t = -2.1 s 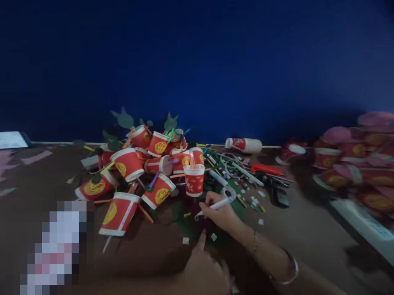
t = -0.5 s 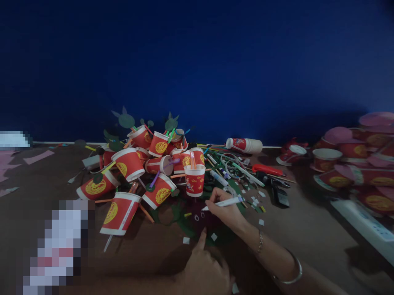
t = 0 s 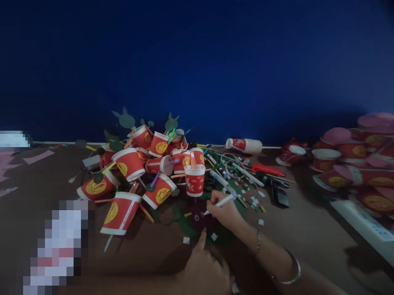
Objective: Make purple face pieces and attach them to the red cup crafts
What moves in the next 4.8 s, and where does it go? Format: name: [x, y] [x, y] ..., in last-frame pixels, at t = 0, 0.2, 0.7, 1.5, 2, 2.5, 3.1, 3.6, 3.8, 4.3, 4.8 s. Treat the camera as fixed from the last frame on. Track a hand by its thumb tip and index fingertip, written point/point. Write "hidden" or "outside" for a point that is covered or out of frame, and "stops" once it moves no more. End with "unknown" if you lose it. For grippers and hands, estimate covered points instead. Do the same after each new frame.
white marker pen: [220, 203] [220, 203] [220, 204] [220, 204] [220, 203] [216, 200] [214, 196] [213, 199] [212, 199] [212, 202] [211, 202]
left hand: [233, 280]/[218, 265] [235, 280]/[218, 265] [233, 279]/[218, 266] [233, 279]/[218, 265] [234, 278]/[218, 264] [224, 250]/[215, 249] [184, 205]/[194, 203] [182, 206]/[194, 201] [182, 201]/[192, 201] [186, 199]/[192, 202] [185, 200]/[192, 202]
right hand: [208, 203]/[216, 207] [207, 203]/[215, 207] [207, 204]/[215, 208] [208, 203]/[215, 207] [208, 203]/[215, 207] [204, 197]/[210, 203] [202, 194]/[208, 200] [200, 197]/[205, 201] [200, 197]/[205, 201] [198, 202]/[206, 205] [198, 203]/[205, 206]

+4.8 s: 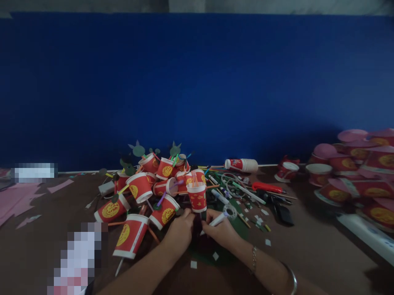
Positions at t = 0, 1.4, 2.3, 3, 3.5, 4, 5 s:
white marker pen: [215, 222] [215, 222] [215, 221] [220, 223] [218, 222] [218, 220] [233, 213]
right hand: [203, 224]/[209, 226] [204, 224]/[210, 226] [204, 222]/[210, 224] [206, 223]/[213, 226] [206, 221]/[213, 225] [205, 219]/[211, 223] [236, 218]/[226, 206]

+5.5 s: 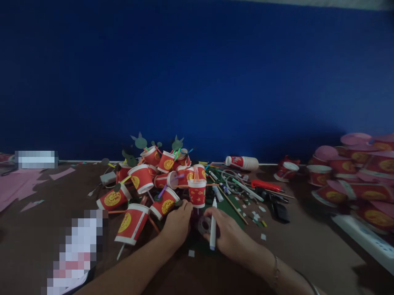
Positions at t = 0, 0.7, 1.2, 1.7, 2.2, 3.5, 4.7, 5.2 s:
white marker pen: [214, 225] [207, 228] [227, 217] [228, 216] [227, 216] [227, 217] [228, 217] [234, 216]
left hand: [186, 216]/[192, 212] [188, 216]/[193, 214] [194, 221]/[199, 218] [206, 236]/[203, 221] [206, 236]/[204, 220] [202, 257]/[211, 232] [204, 254]/[207, 231] [204, 254]/[207, 232]
right hand: [211, 235]/[206, 219] [206, 236]/[199, 224] [219, 210]/[220, 211] [219, 210]/[220, 211] [220, 211]/[220, 211] [219, 210]/[220, 211] [219, 211]/[219, 211] [219, 206]/[216, 206]

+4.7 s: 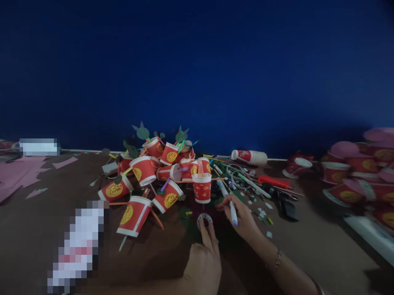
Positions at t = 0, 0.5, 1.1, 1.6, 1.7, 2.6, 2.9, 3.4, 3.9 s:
white marker pen: [233, 213] [241, 213] [192, 207] [195, 196] [196, 196] [213, 191] [207, 185] [214, 179] [211, 181]
red cup craft with orange straws: [203, 188] [203, 188] [203, 188] [203, 172] [201, 172] [199, 202] [197, 199] [206, 198] [227, 180]
right hand: [224, 206]/[225, 207] [225, 202]/[222, 202] [184, 209]/[195, 216] [188, 192]/[192, 202] [191, 193]/[194, 203] [206, 206]/[206, 199] [201, 202]/[202, 195] [214, 195]/[207, 184] [205, 182]/[199, 178]

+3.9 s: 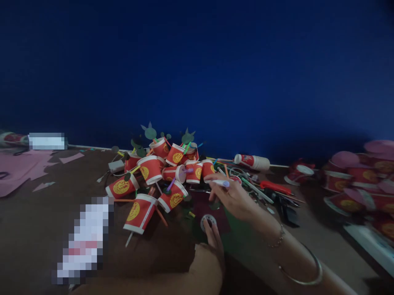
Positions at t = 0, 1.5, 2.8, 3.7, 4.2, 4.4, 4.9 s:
white marker pen: [219, 183] [195, 203] [202, 200] [219, 203] [229, 214] [232, 218] [237, 237]
left hand: [210, 250]/[216, 228] [210, 250]/[216, 229] [212, 248]/[214, 228] [208, 241]/[214, 224] [207, 234]/[212, 226] stops
right hand: [213, 183]/[206, 180] [189, 202]/[197, 210] [198, 194]/[202, 207] [215, 199]/[216, 211] [225, 210]/[220, 217] [228, 215]/[223, 221] [233, 234]/[225, 233]

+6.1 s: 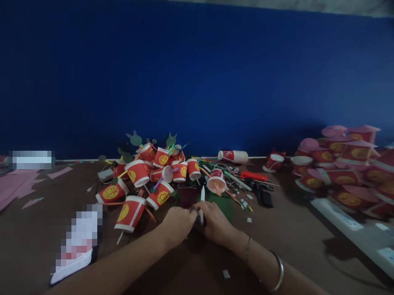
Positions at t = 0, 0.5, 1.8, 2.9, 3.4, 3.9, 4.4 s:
white marker pen: [202, 204] [205, 204] [212, 201] [203, 206] stops
small clear tape roll: [195, 211] [194, 212] [182, 202] stops
left hand: [190, 219]/[193, 216] [188, 222]/[189, 203] [181, 209]/[182, 192] [182, 206]/[184, 193] stops
right hand: [197, 221]/[194, 212] [197, 219]/[198, 207] [205, 198]/[200, 199] [192, 204]/[197, 210] [192, 205]/[198, 210] stops

